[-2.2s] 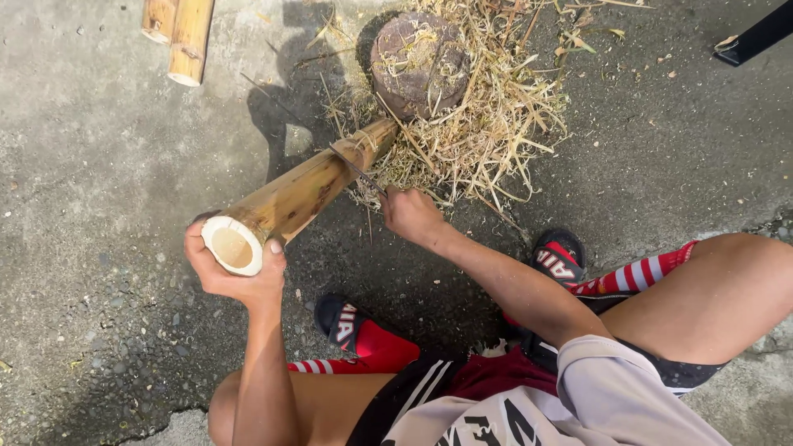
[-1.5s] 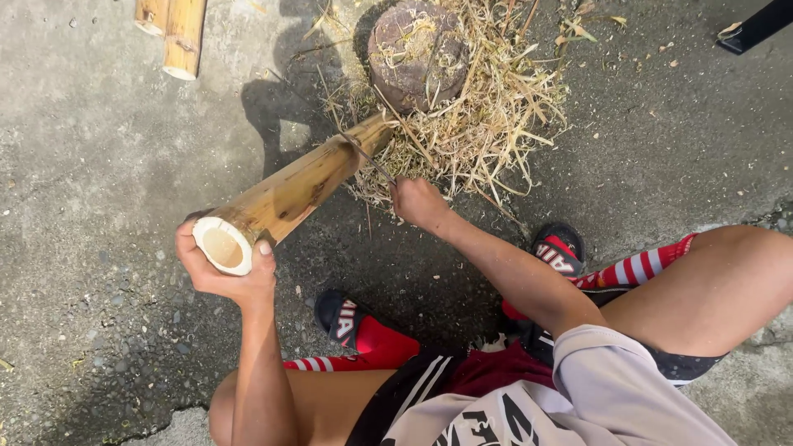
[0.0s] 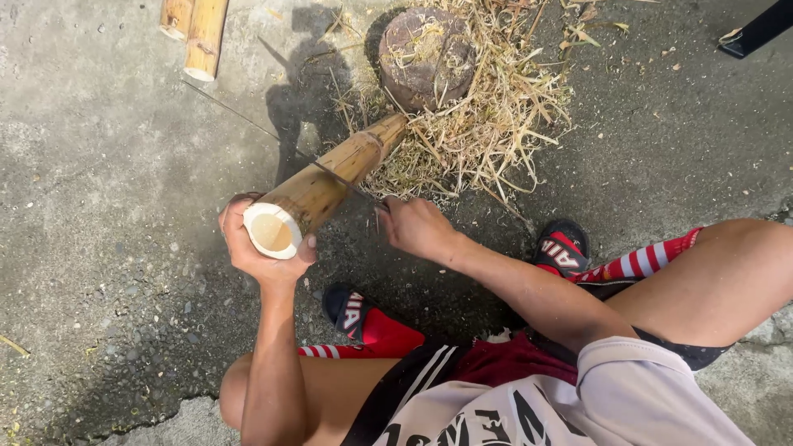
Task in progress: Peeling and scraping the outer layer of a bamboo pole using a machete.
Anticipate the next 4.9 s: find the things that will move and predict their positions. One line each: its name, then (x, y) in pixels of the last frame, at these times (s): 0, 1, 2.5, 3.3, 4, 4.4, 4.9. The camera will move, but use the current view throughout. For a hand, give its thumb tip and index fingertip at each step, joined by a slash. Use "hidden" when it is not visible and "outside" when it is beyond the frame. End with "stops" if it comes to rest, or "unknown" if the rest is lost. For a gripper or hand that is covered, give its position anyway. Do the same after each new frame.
thick bamboo pole, partly scraped: (325, 183) (324, 186) (308, 191) (312, 194) (320, 191) (322, 185) (309, 143)
long dark machete: (301, 155) (287, 157) (305, 157) (319, 169) (394, 155) (399, 156) (449, 190)
left hand: (313, 229)/(257, 203) (308, 242)/(247, 207) (285, 243)/(226, 211) (292, 244)/(232, 212) (305, 239)/(246, 207) (310, 227)/(248, 193) (290, 156)/(211, 109)
right hand: (377, 220)/(389, 229) (379, 214)/(390, 217) (387, 201)/(392, 208) (402, 206)/(405, 202) (443, 198)/(445, 198) (432, 208)/(437, 205) (460, 233)/(467, 242)

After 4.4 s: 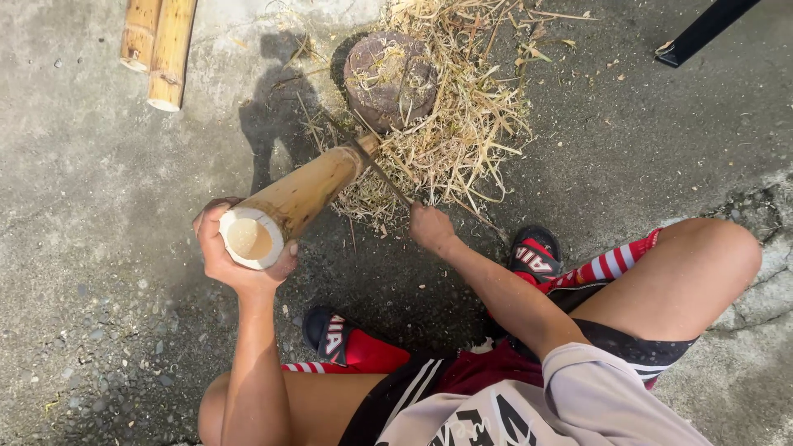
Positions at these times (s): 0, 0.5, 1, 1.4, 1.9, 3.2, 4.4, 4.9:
thick bamboo pole, partly scraped: (304, 195) (288, 153) (298, 190) (296, 205) (292, 204) (293, 195) (287, 195) (282, 195)
long dark machete: (375, 167) (427, 196) (295, 172) (315, 168) (285, 180) (289, 166) (324, 159) (318, 162)
left hand: (294, 236)/(230, 206) (271, 166)/(190, 126) (284, 233)/(227, 199) (283, 250)/(225, 216) (278, 245)/(217, 213) (270, 231)/(209, 220) (260, 228)/(204, 222) (251, 224)/(198, 223)
right hand: (412, 215)/(417, 212) (441, 236)/(448, 245) (374, 236)/(376, 230) (370, 222)/(379, 229) (373, 228)/(376, 233) (356, 222)/(365, 225) (371, 211)/(380, 212) (370, 212)/(376, 216)

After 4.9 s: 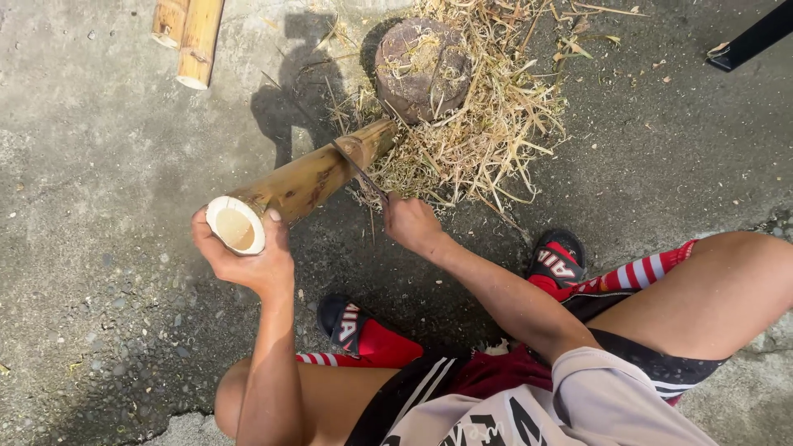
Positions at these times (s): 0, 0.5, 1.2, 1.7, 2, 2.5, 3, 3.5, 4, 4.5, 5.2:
thick bamboo pole, partly scraped: (304, 182) (300, 183) (304, 182) (307, 179) (304, 179) (303, 179) (306, 177) (303, 175) (314, 138) (321, 127) (276, 83)
long dark machete: (339, 150) (303, 159) (343, 148) (363, 151) (270, 170) (312, 149) (356, 146) (334, 148) (377, 161) (414, 172) (448, 137)
left hand: (271, 209)/(219, 205) (270, 210)/(213, 207) (274, 209)/(219, 206) (268, 210)/(218, 205) (271, 203)/(200, 207) (271, 206)/(196, 210) (274, 205)/(204, 200) (271, 204)/(200, 197) (318, 136)/(198, 141) (348, 117)/(283, 120) (316, 76)/(226, 75)
right hand: (388, 204)/(393, 209) (358, 217)/(370, 219) (380, 195)/(388, 198) (400, 202)/(407, 202) (361, 232)/(373, 231) (374, 212)/(384, 216) (395, 200)/(397, 204) (389, 207)/(396, 212) (444, 196)/(452, 204) (441, 222)/(448, 225) (461, 172)/(469, 178)

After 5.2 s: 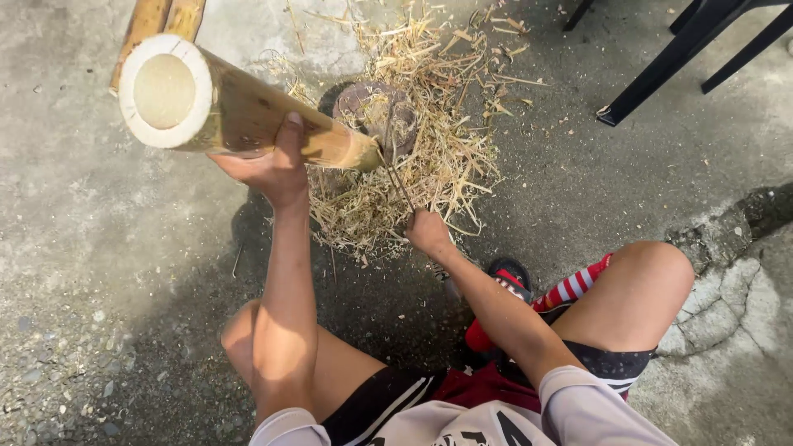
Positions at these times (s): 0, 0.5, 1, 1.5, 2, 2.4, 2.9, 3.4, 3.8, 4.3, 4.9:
thick bamboo pole, partly scraped: (258, 120) (280, 118) (293, 118) (240, 123) (350, 176) (345, 193) (346, 208) (229, 170) (223, 142) (257, 130) (267, 156)
long dark machete: (396, 181) (380, 162) (377, 140) (408, 165) (444, 226) (441, 188) (430, 181) (435, 193) (425, 197) (440, 195) (395, 138)
left hand: (296, 114)/(209, 112) (316, 113)/(243, 105) (334, 130)/(287, 107) (280, 117)/(183, 89) (384, 167)/(344, 124) (354, 210)/(331, 181) (317, 228)/(331, 222) (236, 158)/(212, 153) (263, 133)/(210, 130) (299, 124)/(257, 114) (298, 142)/(262, 145)
right hand: (411, 211)/(417, 216) (403, 204)/(411, 203) (397, 191)/(404, 194) (422, 219)/(427, 220) (443, 251)/(444, 264) (447, 251)/(450, 249) (444, 252)/(448, 245) (447, 252)/(450, 248) (443, 258)/(445, 254) (448, 259)/(451, 258) (426, 201)/(427, 197)

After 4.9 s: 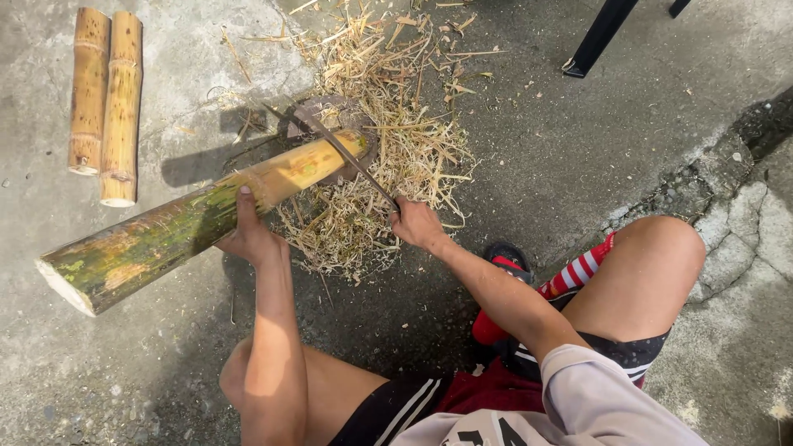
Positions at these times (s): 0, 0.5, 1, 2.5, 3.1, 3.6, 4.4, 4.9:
long dark machete: (351, 159) (355, 156) (333, 145) (352, 134) (344, 127) (331, 146) (342, 141) (321, 144)
left hand: (244, 192)/(211, 201) (265, 189)/(235, 183) (265, 185)/(237, 182) (262, 189)/(234, 182) (265, 187)/(231, 183) (267, 189)/(232, 184) (256, 186)/(224, 184) (257, 187)/(227, 187)
right hand: (397, 215)/(397, 210) (397, 201)/(399, 203) (360, 178)/(374, 188) (386, 173)/(397, 181) (378, 169)/(389, 179) (376, 175)/(387, 178) (371, 180)/(381, 188) (368, 184)/(379, 188)

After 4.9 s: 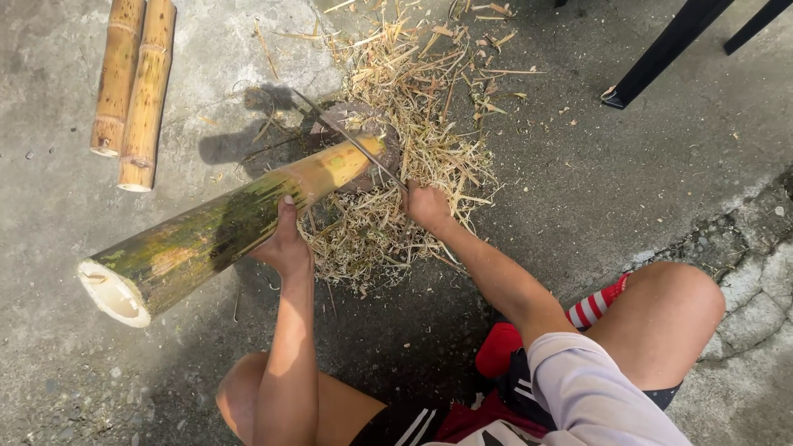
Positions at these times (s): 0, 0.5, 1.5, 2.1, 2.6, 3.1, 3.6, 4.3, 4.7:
thick bamboo pole, partly scraped: (242, 219) (246, 219) (251, 233) (180, 245) (188, 239) (228, 269) (219, 279) (216, 266) (207, 265)
long dark machete: (357, 146) (364, 155) (391, 154) (372, 175) (376, 179) (355, 169) (351, 170) (356, 170) (348, 172)
left hand: (286, 200)/(256, 196) (295, 212)/(251, 191) (303, 225)/(252, 198) (220, 243)/(173, 225) (258, 241)/(194, 202) (277, 258)/(221, 237) (272, 262)/(215, 241) (276, 248)/(222, 228) (272, 243)/(227, 228)
right hand: (401, 194)/(412, 198) (405, 205)/(415, 213) (420, 193)/(429, 201) (407, 217)/(414, 230) (406, 218)/(411, 231) (381, 215)/(387, 216) (384, 214)/(394, 219) (384, 212)/(392, 217) (379, 216)/(387, 221)

